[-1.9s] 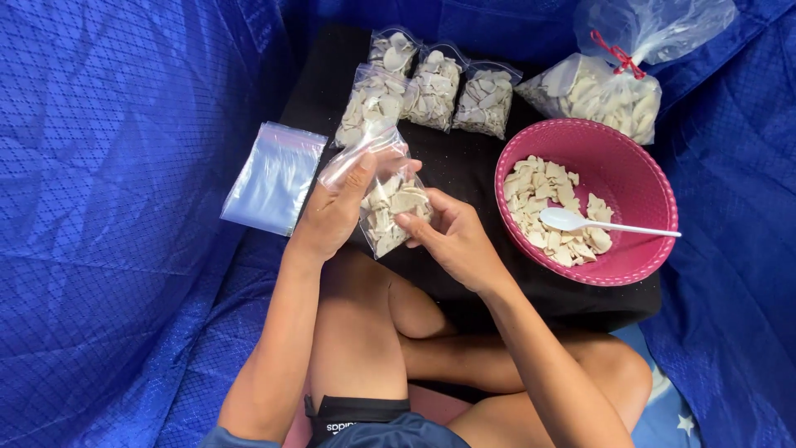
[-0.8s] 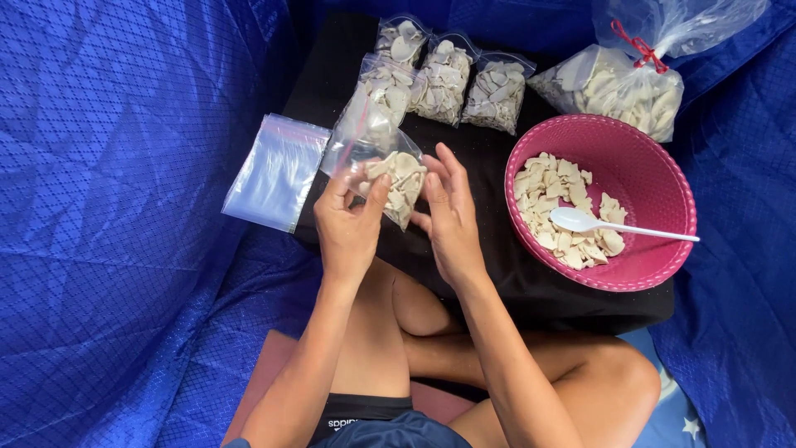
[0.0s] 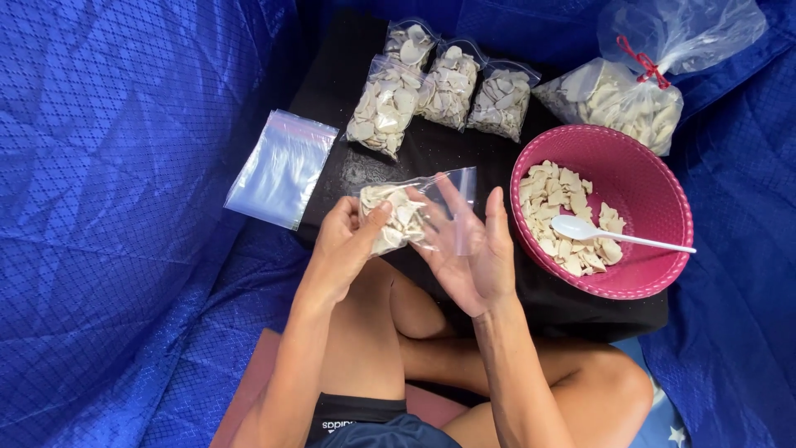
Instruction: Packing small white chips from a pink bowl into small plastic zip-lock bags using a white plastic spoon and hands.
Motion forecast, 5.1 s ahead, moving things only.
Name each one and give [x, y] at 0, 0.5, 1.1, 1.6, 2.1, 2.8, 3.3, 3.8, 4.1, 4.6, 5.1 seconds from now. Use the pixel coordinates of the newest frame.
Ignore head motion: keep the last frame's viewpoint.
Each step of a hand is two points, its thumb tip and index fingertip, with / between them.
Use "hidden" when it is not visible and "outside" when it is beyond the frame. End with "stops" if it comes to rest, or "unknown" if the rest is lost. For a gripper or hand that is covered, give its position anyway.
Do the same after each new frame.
small zip-lock bag of chips: [417, 213] [399, 218] [433, 172] [461, 169] [480, 197] [516, 205] [524, 213] [529, 214] [532, 214] [516, 208] [519, 209]
white plastic spoon: [607, 234] [607, 234] [607, 234] [607, 234] [607, 234] [612, 254] [607, 240] [605, 245] [686, 237] [647, 236] [673, 216]
left hand: [388, 205]/[381, 212] [368, 188]/[371, 197] [383, 157]/[381, 151] [415, 147]/[414, 146] [454, 191]/[426, 132] [537, 250]/[531, 153] [541, 261]/[539, 160] [545, 267]/[544, 164] [547, 266]/[543, 164] [543, 246]/[515, 157] [540, 246]/[517, 167]
right hand: [506, 190]/[438, 170] [431, 224]/[426, 206] [485, 159]/[458, 140] [520, 155]/[486, 138] [522, 196]/[499, 173] [627, 269]/[619, 266] [621, 248]/[611, 249] [606, 258]/[595, 267] [707, 251]/[702, 274] [638, 264]/[642, 241] [682, 237]/[667, 226]

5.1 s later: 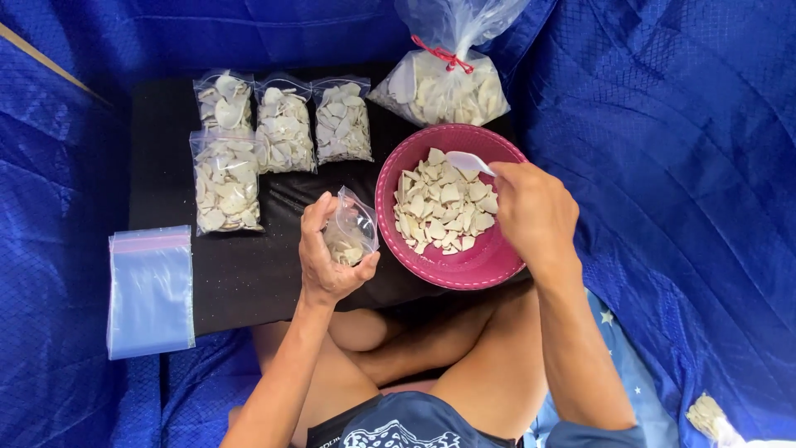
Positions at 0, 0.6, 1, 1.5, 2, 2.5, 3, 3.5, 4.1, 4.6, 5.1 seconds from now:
white plastic spoon: [486, 169] [459, 183] [494, 217] [457, 222] [442, 212] [417, 210] [452, 177] [435, 189] [444, 198] [443, 238] [454, 207]
right hand: [504, 180]/[492, 174] [475, 190]/[462, 188] [520, 216]/[520, 225] [480, 228]/[478, 236] [457, 220]/[441, 217] [438, 211]/[434, 212] [476, 184]/[482, 190] [449, 198]/[441, 197] [461, 206]/[449, 203] [451, 236]/[452, 246] [470, 217]/[461, 213]

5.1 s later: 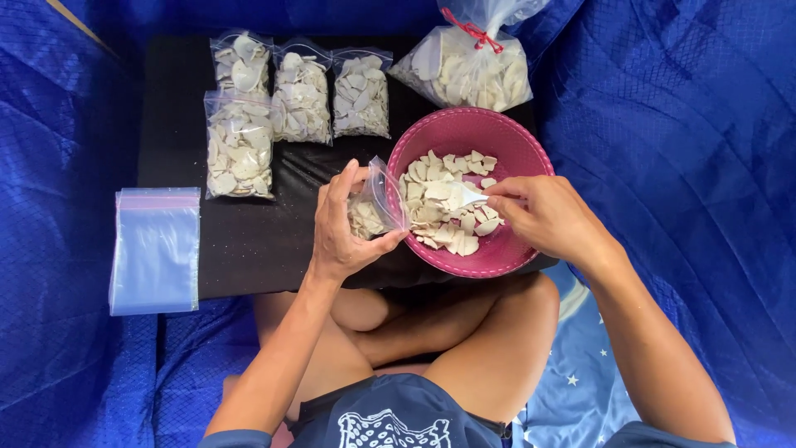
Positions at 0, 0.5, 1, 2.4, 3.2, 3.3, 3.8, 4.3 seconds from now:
small zip-lock bag of chips: [373, 205] [366, 200] [336, 194] [280, 277] [256, 294] [260, 292] [275, 290] [277, 288]
white plastic spoon: [479, 197] [405, 181] [448, 189] stops
left hand: [409, 230]/[354, 160] [403, 222]/[344, 155] [376, 211]/[299, 157] [272, 286]/[247, 261] [237, 284]/[237, 272] [238, 286]/[231, 266] [255, 283]/[245, 261] [264, 282]/[237, 256]
right hand: [498, 206]/[488, 202] [422, 189]/[431, 194] [399, 214]/[391, 180] [319, 264]/[308, 251] [271, 280]/[272, 277] [274, 287]/[268, 280] [283, 281]/[280, 270] [298, 291]/[287, 281]

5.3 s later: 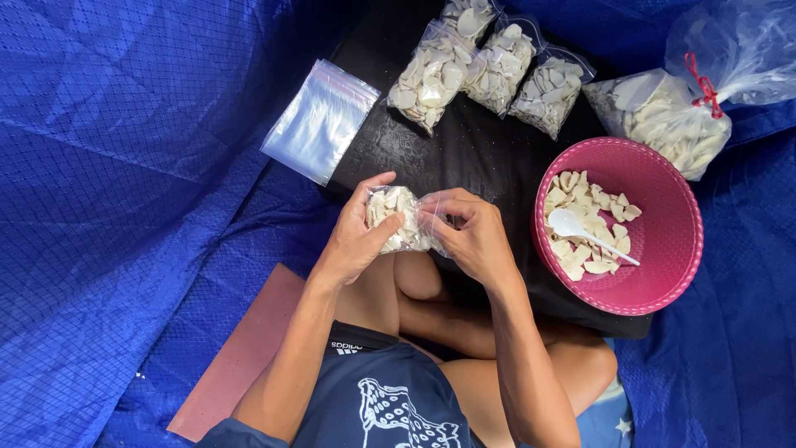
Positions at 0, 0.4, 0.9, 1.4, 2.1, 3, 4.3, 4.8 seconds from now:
small zip-lock bag of chips: [403, 220] [403, 219] [400, 215] [400, 221] [407, 220] [408, 216] [428, 211] [449, 207]
left hand: [402, 222]/[394, 176] [401, 214]/[392, 174] [401, 210]/[385, 178] [416, 221]/[398, 186] [384, 195]/[395, 183] [381, 197]/[380, 175] [396, 198]/[395, 171] [413, 215]/[419, 208]
right hand: [423, 220]/[419, 213] [418, 221]/[413, 210] [429, 219]/[421, 190] [422, 218]/[412, 203] [440, 214]/[439, 213] [433, 205]/[433, 199] [457, 190]/[458, 173] [494, 180]/[474, 173]

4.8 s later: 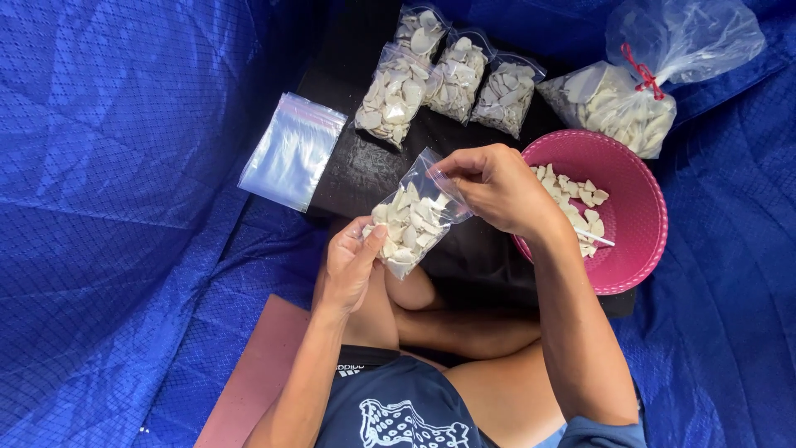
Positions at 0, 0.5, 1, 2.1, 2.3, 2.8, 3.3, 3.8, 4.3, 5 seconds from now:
small zip-lock bag of chips: [414, 215] [400, 201] [385, 198] [408, 210] [409, 221] [411, 228] [417, 236] [460, 198] [488, 209] [478, 207]
left hand: [382, 228]/[388, 220] [380, 224]/[356, 192] [369, 218]/[359, 201] [392, 233]/[396, 221] [405, 247]/[398, 212] [418, 254]/[411, 219] [428, 260]/[423, 224] [472, 226]/[466, 204] [478, 223]/[490, 194] [471, 213]/[482, 181]
right hand: [450, 183]/[431, 179] [432, 199]/[431, 197] [427, 191]/[428, 205] [431, 185]/[424, 180] [424, 200]/[417, 194] [418, 214]/[412, 210] [431, 210]/[430, 217] [562, 196]/[563, 172] [531, 225]/[518, 212] [506, 216]/[500, 200]

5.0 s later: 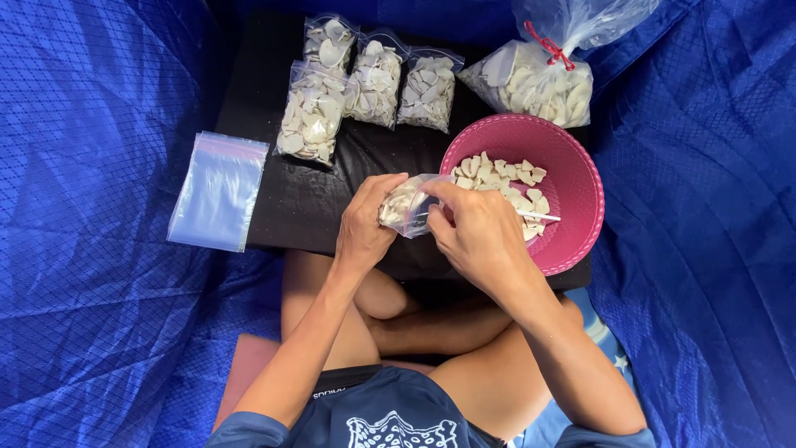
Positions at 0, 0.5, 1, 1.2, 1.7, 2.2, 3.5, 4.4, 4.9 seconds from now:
white plastic spoon: [521, 213] [521, 213] [521, 213] [521, 213] [523, 186] [545, 182] [530, 205] [537, 198] [498, 209]
right hand: [434, 211]/[426, 195] [436, 214]/[424, 190] [448, 213]/[434, 187] [509, 194]/[496, 183] [539, 206]/[537, 200] [575, 194]/[563, 194] [550, 218]/[530, 215] [563, 211]/[557, 212] [513, 217]/[505, 224]

